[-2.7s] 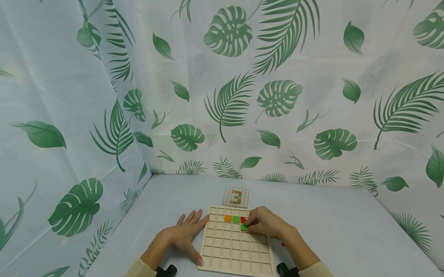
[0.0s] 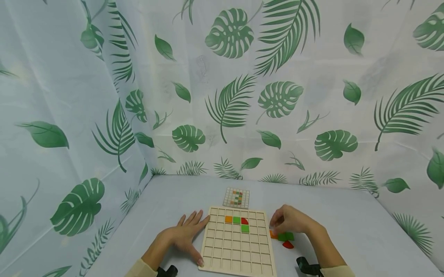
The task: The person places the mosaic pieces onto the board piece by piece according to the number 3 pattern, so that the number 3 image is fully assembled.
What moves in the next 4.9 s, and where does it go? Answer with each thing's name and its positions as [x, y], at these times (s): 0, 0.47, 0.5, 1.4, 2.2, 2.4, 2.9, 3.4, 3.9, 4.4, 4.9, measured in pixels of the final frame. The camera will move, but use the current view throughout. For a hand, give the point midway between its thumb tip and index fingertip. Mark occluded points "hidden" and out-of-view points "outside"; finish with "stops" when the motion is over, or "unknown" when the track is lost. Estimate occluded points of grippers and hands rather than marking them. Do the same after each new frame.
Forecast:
orange square tile: [273, 235] [273, 233] [273, 233] [269, 220] [264, 213] [261, 213] [252, 218] [247, 222] [246, 231] [246, 234] [246, 236]
right hand: [278, 229] [279, 234] [279, 234] [275, 218] [269, 214] [266, 214] [257, 219] [253, 224] [252, 233] [253, 236] [251, 237]

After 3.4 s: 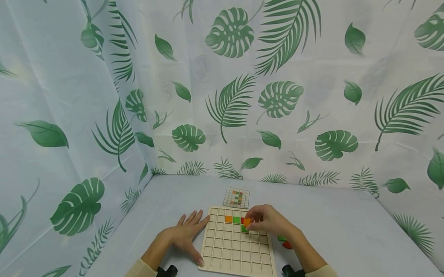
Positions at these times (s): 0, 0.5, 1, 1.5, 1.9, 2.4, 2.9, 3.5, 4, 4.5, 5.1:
orange square tile: [247, 222] [245, 231] [246, 234] stops
right hand: [253, 224] [252, 233] [252, 236] [251, 237] [250, 237] [251, 237] [251, 237] [253, 225] [269, 210] [276, 210] [279, 211]

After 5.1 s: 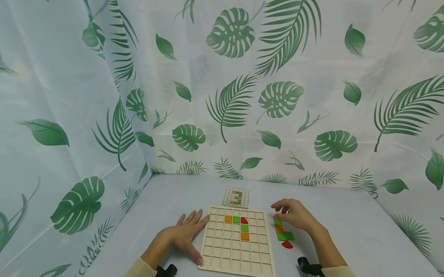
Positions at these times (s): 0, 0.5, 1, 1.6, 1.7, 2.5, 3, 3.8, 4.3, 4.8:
green square tile: [278, 222] [278, 222] [278, 222] [277, 221] [277, 221] [273, 214] [267, 209] [249, 214] [244, 219] [241, 224]
right hand: [279, 211] [280, 214] [281, 219] [284, 221] [283, 221] [277, 211] [272, 210] [254, 215] [248, 220] [246, 224]

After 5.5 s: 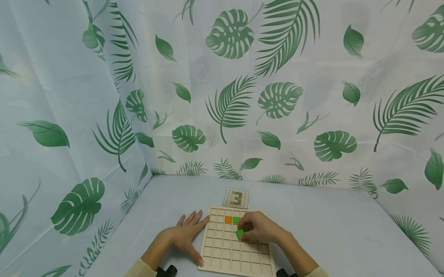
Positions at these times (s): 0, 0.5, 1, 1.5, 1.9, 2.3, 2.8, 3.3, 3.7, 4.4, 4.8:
right hand: [245, 234] [245, 236] [244, 237] [244, 236] [243, 237] [243, 236] [254, 221] [266, 214] [272, 215] [283, 222] [290, 227]

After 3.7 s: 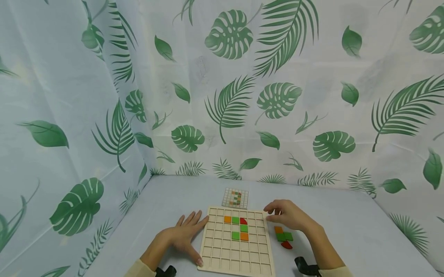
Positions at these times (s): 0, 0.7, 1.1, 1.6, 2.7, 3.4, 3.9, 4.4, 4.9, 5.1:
green square tile: [288, 236] [288, 236] [288, 236] [287, 235] [282, 218] [269, 212] [255, 218] [244, 229] [243, 235] [242, 239]
right hand: [272, 215] [282, 222] [289, 227] [295, 233] [287, 218] [274, 213] [261, 219] [251, 230] [249, 237] [249, 240]

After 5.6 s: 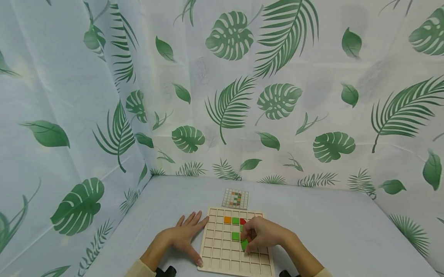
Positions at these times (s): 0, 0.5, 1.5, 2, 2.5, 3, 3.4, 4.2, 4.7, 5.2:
right hand: [251, 246] [252, 247] [253, 247] [251, 247] [251, 247] [253, 240] [270, 221] [287, 231] [293, 242] [294, 244]

